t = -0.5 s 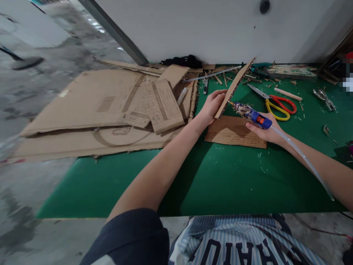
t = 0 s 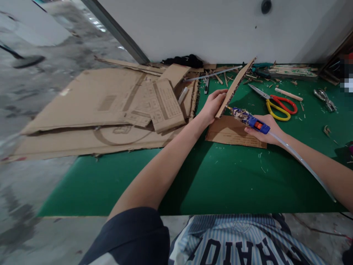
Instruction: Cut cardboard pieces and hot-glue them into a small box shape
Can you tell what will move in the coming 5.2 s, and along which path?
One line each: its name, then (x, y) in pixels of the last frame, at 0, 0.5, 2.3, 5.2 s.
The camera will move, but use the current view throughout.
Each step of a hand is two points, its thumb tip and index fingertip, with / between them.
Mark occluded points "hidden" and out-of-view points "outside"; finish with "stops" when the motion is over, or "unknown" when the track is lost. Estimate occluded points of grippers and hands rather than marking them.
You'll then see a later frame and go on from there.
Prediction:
blue hot glue gun: (250, 120) (251, 121) (274, 94) (271, 97)
right hand: (242, 130)/(256, 129) (244, 131)/(254, 127) (261, 101)/(265, 106) (259, 105)/(268, 113)

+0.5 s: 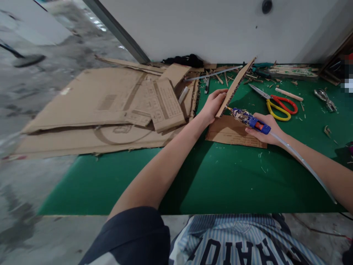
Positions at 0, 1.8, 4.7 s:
blue hot glue gun: (251, 121) (275, 94) (271, 97)
right hand: (244, 131)/(254, 127) (262, 101)/(265, 106) (259, 105)/(268, 113)

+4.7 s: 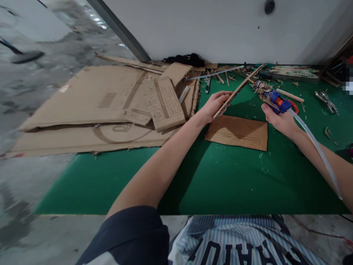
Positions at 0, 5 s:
plain creased cardboard piece: (239, 90) (234, 83)

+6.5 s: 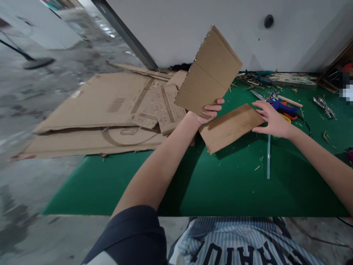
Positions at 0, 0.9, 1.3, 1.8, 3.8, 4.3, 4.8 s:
plain creased cardboard piece: (208, 74) (199, 66) (205, 69) (210, 71) hidden hidden hidden
printed rectangular cardboard piece: (232, 128) (244, 110) (256, 100) (258, 99) (255, 99) (255, 103) (252, 104)
left hand: (215, 97)/(218, 99) (209, 94)/(211, 91) (212, 94)/(214, 96) (209, 92)/(216, 92) unknown
right hand: (253, 129)/(250, 104) (268, 102)/(273, 96) (290, 83)/(282, 81) (275, 92)/(273, 91) (257, 116)/(254, 111) (256, 121)/(251, 114) (258, 122)/(246, 118)

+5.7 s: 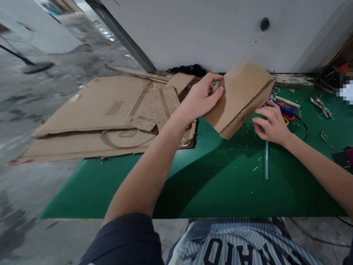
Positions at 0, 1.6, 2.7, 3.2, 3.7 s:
plain creased cardboard piece: (239, 96) (239, 99) (237, 102) (233, 102) (230, 95)
printed rectangular cardboard piece: (247, 116) (246, 119) (243, 123) (248, 120) (244, 118)
left hand: (221, 89)/(223, 80) (225, 98)/(226, 85) (223, 99)/(225, 85) (225, 100)/(224, 94) (222, 98)/(221, 90)
right hand: (256, 124)/(250, 120) (259, 109)/(260, 94) unknown

